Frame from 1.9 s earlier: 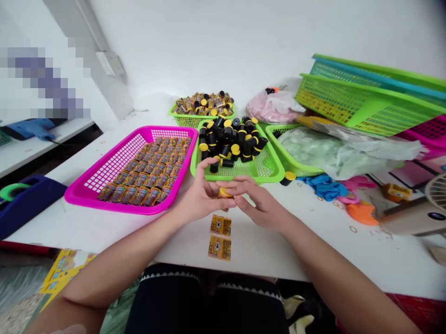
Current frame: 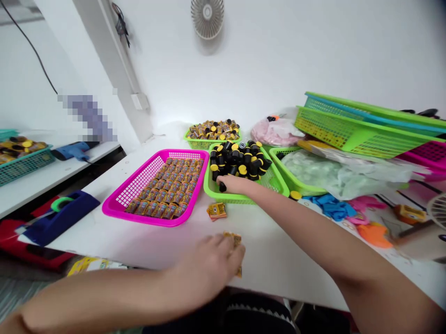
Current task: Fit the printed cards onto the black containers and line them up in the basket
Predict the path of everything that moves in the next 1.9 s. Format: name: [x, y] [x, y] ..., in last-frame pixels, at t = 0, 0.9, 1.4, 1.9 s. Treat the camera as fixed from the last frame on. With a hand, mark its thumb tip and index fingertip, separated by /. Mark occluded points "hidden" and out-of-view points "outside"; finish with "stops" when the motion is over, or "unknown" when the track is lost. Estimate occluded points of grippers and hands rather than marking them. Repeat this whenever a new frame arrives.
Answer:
yellow printed card: [236, 266] [233, 246] [233, 243] hidden
left hand: [231, 253]/[238, 243] [234, 293]/[233, 251] [109, 225]/[101, 212] [122, 215]/[116, 208]
right hand: [225, 193]/[219, 188] [232, 259]/[227, 239] [236, 244]/[237, 224] unknown

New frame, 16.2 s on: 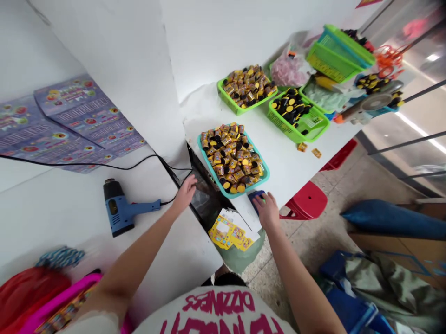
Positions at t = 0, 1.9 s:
left hand: [196, 186]/[199, 180] outside
right hand: [265, 190]/[266, 186] [178, 333]/[179, 322]

